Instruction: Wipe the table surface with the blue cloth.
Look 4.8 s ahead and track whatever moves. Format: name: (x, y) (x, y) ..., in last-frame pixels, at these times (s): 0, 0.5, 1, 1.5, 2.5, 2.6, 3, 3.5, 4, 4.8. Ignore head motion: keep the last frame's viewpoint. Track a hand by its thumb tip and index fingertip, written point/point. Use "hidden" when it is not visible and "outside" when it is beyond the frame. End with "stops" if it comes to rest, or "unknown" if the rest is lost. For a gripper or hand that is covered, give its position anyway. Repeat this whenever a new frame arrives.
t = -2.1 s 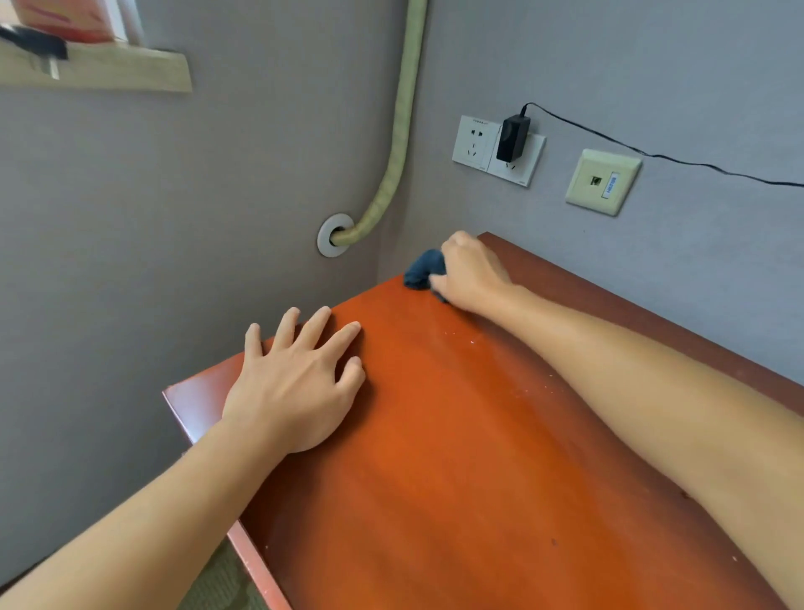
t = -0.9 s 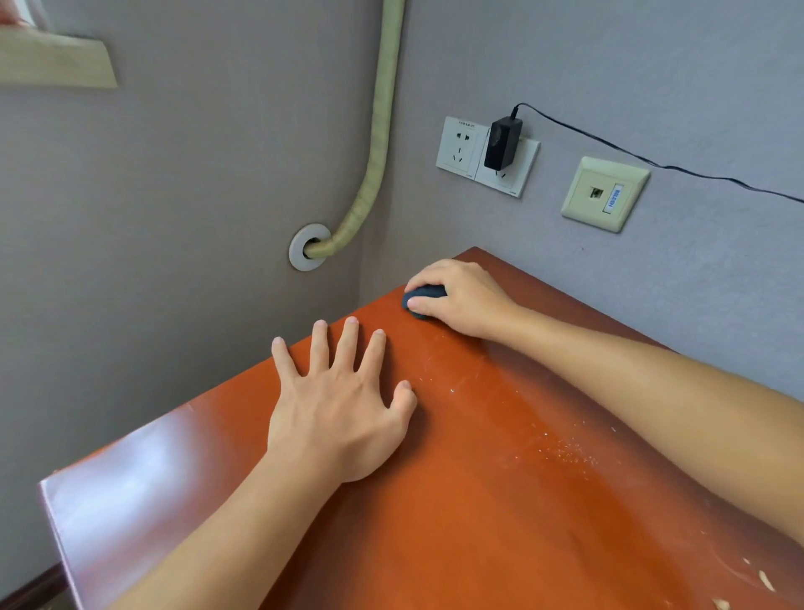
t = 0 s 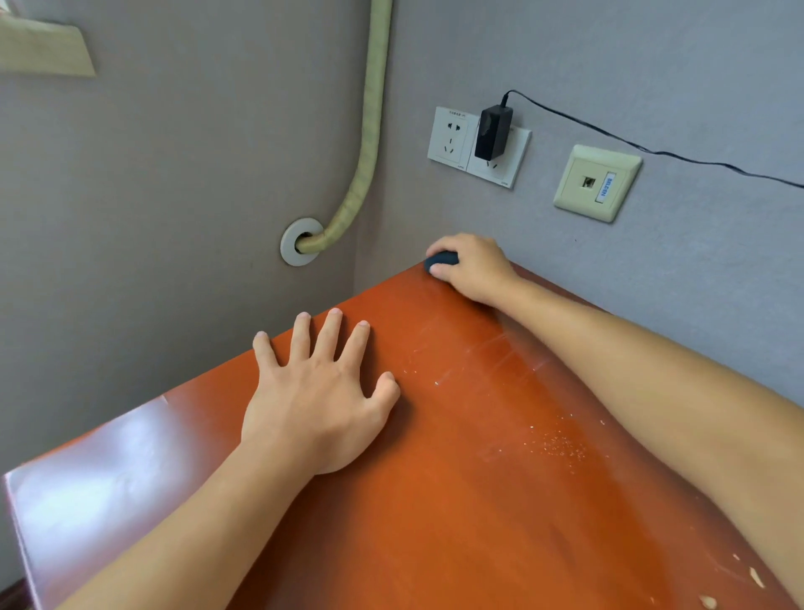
blue cloth: (440, 262) (469, 253) (475, 267) (479, 269) (431, 307) (413, 353) (456, 297) (519, 296) (514, 319) (545, 298)
left hand: (391, 367)/(364, 315) (390, 367)/(362, 314) (390, 368)/(362, 315) (390, 367)/(362, 316) (377, 370)/(371, 321) (372, 368)/(371, 320) (380, 369)/(373, 322) (388, 370)/(372, 321) stops
right hand: (432, 268)/(426, 257) (462, 258)/(460, 246) (466, 273)/(461, 258) (469, 273)/(468, 258) (420, 313)/(413, 293) (403, 365)/(390, 337) (447, 301)/(442, 285) (506, 299)/(505, 282) (503, 328)/(495, 305) (534, 304)/(529, 289)

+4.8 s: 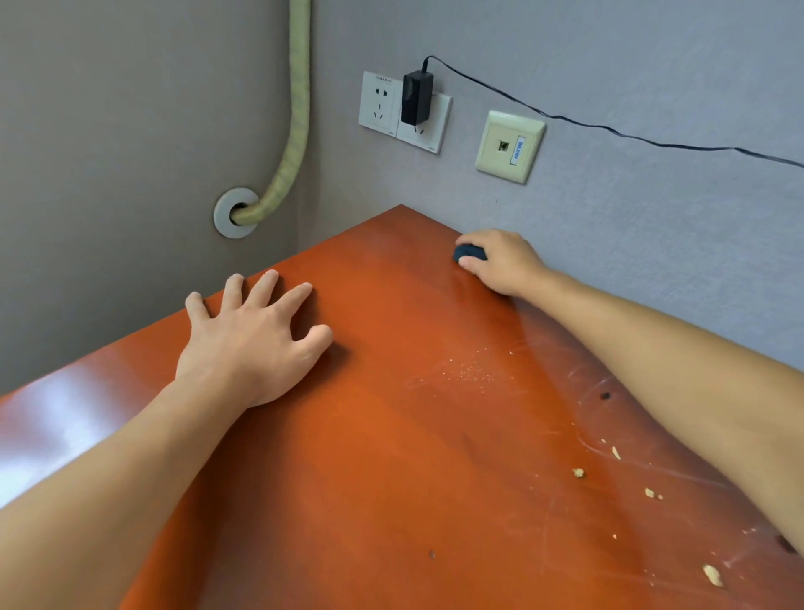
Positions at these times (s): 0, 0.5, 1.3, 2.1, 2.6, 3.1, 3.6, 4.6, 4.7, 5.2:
blue cloth: (469, 253) (449, 241) (397, 279) (464, 308) (420, 355) (403, 353) (491, 330) (390, 401) (341, 538) outside
left hand: (323, 319)/(306, 280) (314, 313)/(303, 277) (302, 307)/(302, 275) (308, 326)/(315, 315) (399, 438)/(367, 357) (357, 411)/(359, 354) (350, 403)/(353, 352) (310, 395)/(335, 361) (302, 391)/(331, 368) (208, 422)/(246, 383)
right hand: (459, 259)/(455, 246) (440, 246)/(439, 233) (393, 281)/(385, 265) (460, 315)/(446, 294) (417, 362)/(396, 336) (398, 363)/(380, 337) (486, 341)/(471, 321) (391, 412)/(370, 386) (343, 564)/(318, 525) outside

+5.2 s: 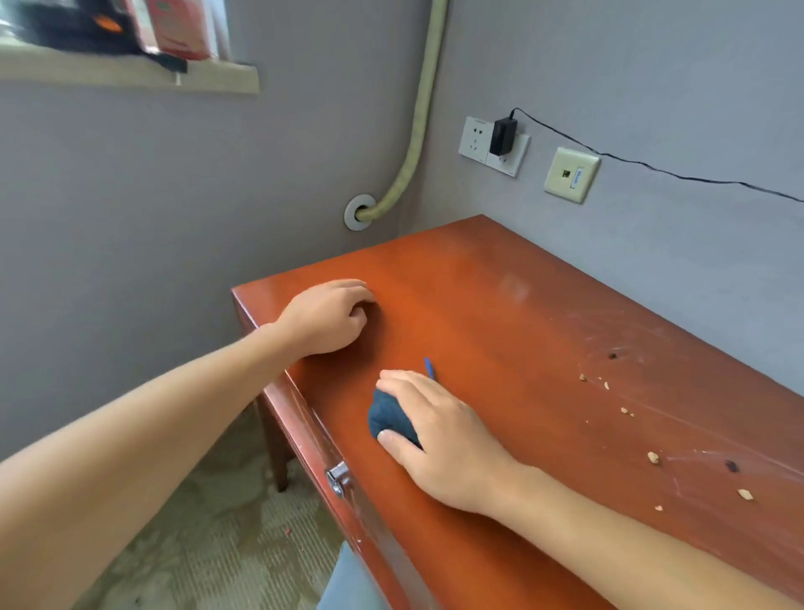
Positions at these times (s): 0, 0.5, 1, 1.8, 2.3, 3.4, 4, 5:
blue cloth: (392, 416) (294, 288) (420, 278) (524, 313) (614, 304) (678, 326) (650, 329) (660, 367)
left hand: (355, 307)/(373, 296) (278, 269)/(301, 270) (388, 325)/(388, 303) (529, 354)/(521, 316) stops
right hand: (382, 427)/(378, 379) (282, 297)/(300, 279) (413, 282)/(431, 275) (521, 314)/(525, 299) (614, 310)/(611, 307) (677, 332)/(685, 331) (641, 335)/(655, 330) (649, 370)/(650, 362)

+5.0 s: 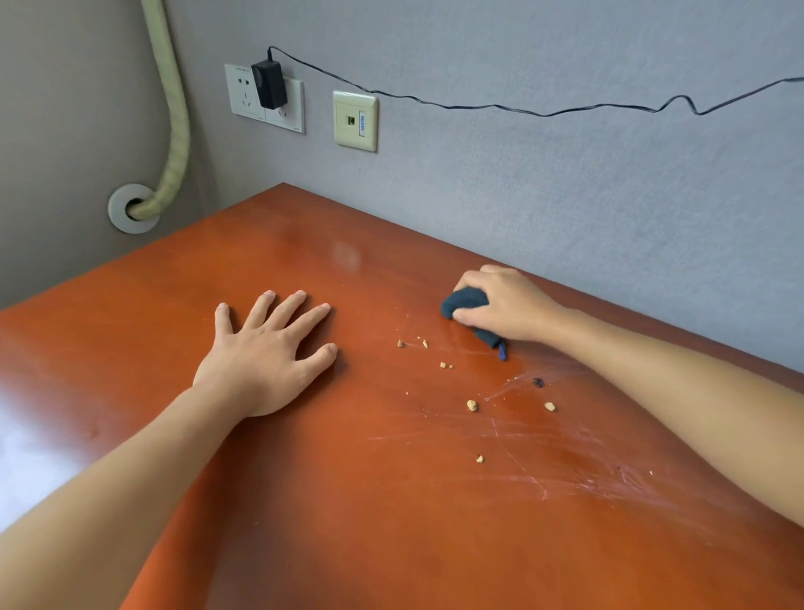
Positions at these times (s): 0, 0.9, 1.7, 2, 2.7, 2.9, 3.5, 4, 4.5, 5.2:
blue cloth: (467, 307) (403, 288) (317, 284) (408, 340) (387, 361) (456, 407) (450, 282) (522, 386) (430, 326) (376, 457)
left hand: (334, 341)/(324, 297) (333, 339)/(324, 297) (306, 330)/(277, 279) (312, 327)/(305, 297) (313, 327)/(305, 296) (313, 326)/(305, 298) (312, 328)/(306, 301) (313, 327)/(307, 301) (313, 327)/(307, 302) (281, 347)/(310, 328)
right hand: (459, 313)/(459, 304) (395, 297)/(390, 279) (316, 302)/(299, 277) (419, 363)/(388, 340) (395, 383)/(364, 357) (472, 428)/(431, 412) (443, 293)/(434, 272) (531, 406)/(495, 385) (424, 347)/(415, 321) (375, 485)/(350, 452)

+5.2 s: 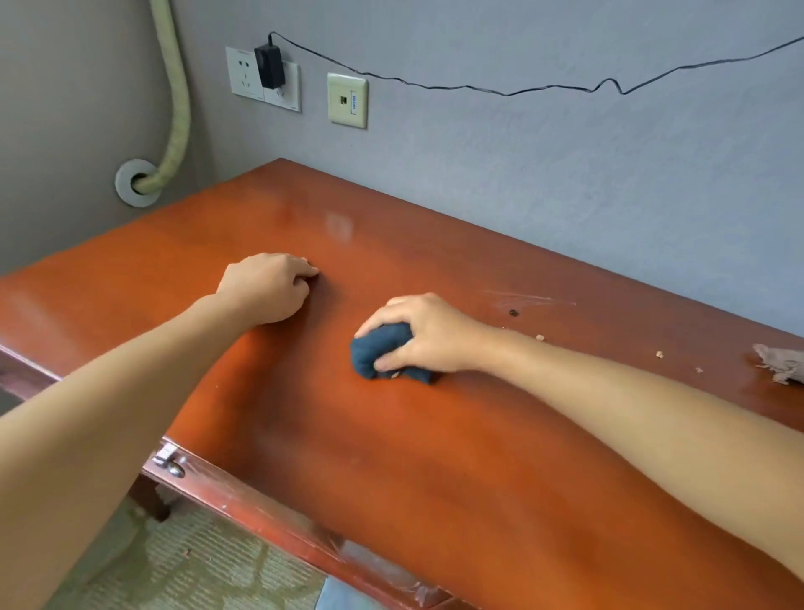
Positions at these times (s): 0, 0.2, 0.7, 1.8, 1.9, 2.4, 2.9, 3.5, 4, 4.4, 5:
blue cloth: (382, 348) (422, 282) (404, 327) (467, 356) (491, 342) (300, 450) (210, 393) (429, 292) (479, 243) (475, 277) (521, 283)
left hand: (300, 280)/(321, 269) (303, 313)/(328, 297) (319, 336)/(326, 308) (284, 327)/(319, 309) (285, 329)/(319, 310) (245, 342)/(288, 339) (195, 344)/(231, 329) (364, 335)/(371, 313) (431, 320)/(428, 292) stops
right hand: (382, 369)/(362, 346) (415, 292)/(413, 275) (413, 340)/(395, 319) (479, 365)/(467, 358) (506, 351)/(494, 348) (296, 457)/(302, 432) (208, 407)/(233, 383) (421, 297)/(434, 287) (466, 252)/(477, 239) (471, 294)/(460, 276) (514, 293)/(512, 277)

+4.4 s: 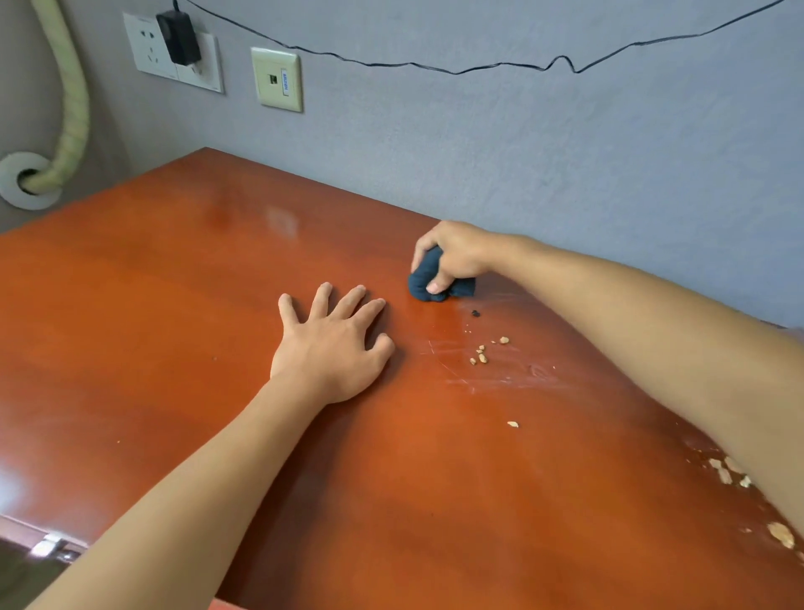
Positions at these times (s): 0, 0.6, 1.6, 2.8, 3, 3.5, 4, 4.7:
blue cloth: (432, 277) (482, 280) (553, 346) (549, 331) (476, 288) (460, 382) (522, 323) (566, 378)
left hand: (386, 328)/(380, 293) (385, 328)/(379, 293) (384, 328)/(379, 294) (385, 329)/(379, 296) (385, 330)/(379, 297) (361, 321)/(370, 297) stops
right hand: (429, 295)/(416, 277) (475, 291)/(471, 274) (565, 362)/(536, 349) (554, 350)/(529, 331) (477, 302)/(458, 281) (481, 387)/(443, 383) (534, 340)/(505, 323) (578, 387)/(547, 382)

